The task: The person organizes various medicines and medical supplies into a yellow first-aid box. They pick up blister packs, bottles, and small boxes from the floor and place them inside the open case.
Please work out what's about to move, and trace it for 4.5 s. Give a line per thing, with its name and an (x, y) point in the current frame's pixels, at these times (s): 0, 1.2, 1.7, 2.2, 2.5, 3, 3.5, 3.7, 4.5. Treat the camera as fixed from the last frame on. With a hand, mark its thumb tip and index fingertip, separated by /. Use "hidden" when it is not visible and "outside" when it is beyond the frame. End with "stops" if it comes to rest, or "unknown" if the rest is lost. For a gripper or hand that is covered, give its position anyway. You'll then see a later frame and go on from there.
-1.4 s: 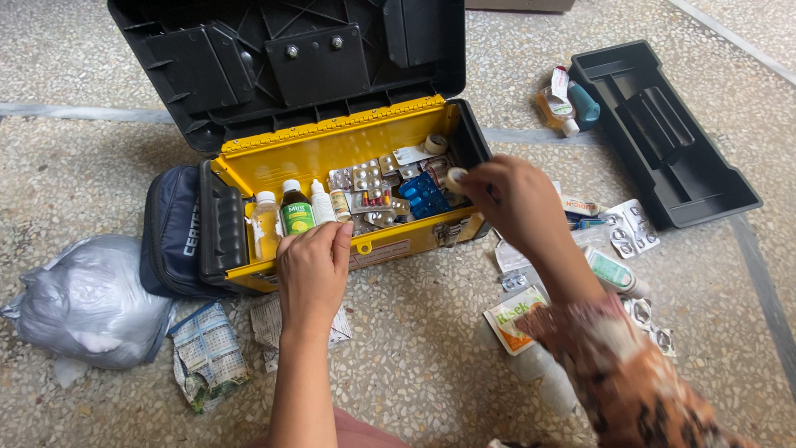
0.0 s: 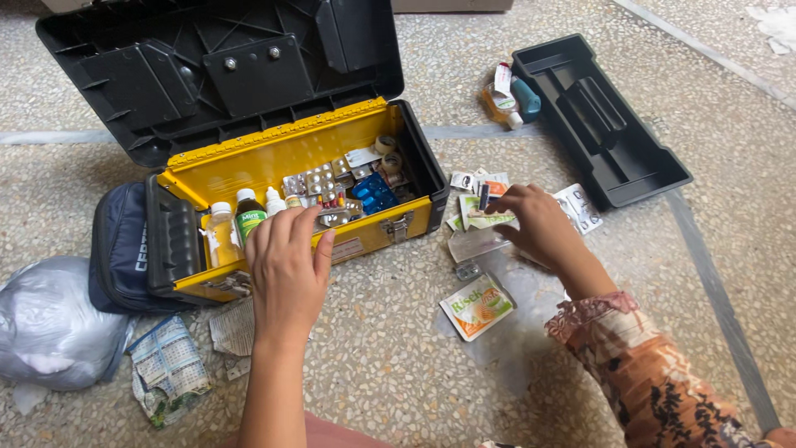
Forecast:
syringe in clear wrapper: (480, 241) (498, 168) (499, 181) stops
small silver blister pack: hidden hidden hidden (451, 163) (430, 175) (394, 196) stops
orange and white Risek sachet: (478, 307) (478, 307) (478, 307) (478, 307) (478, 307) (478, 307) (478, 307) (470, 310) (305, 194)
left hand: (333, 231)/(316, 206) (338, 228)/(326, 212) (341, 224)/(330, 210) (338, 222)/(327, 208) (336, 222)/(325, 208) (338, 222)/(328, 208) (351, 229)/(340, 213) (302, 220)/(290, 208) (258, 221)/(246, 210)
right hand: (496, 228)/(490, 212) (503, 188)/(510, 167) (477, 238)/(480, 219) (468, 163)/(470, 154) (398, 173)/(398, 172) (427, 189)/(428, 182) (469, 322)/(454, 283) (469, 305)/(469, 283) (318, 172)/(318, 165)

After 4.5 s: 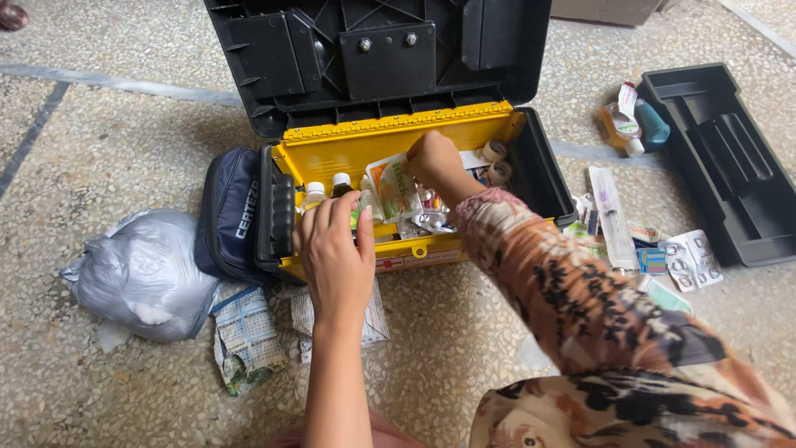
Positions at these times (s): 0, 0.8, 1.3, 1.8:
left hand: (368, 210)/(356, 196) (383, 215)/(371, 196) (433, 227)/(423, 205) (436, 231)/(428, 209)
right hand: (408, 166)/(408, 159) (450, 155)/(441, 149) (666, 245)/(662, 234) (557, 258)/(571, 247)

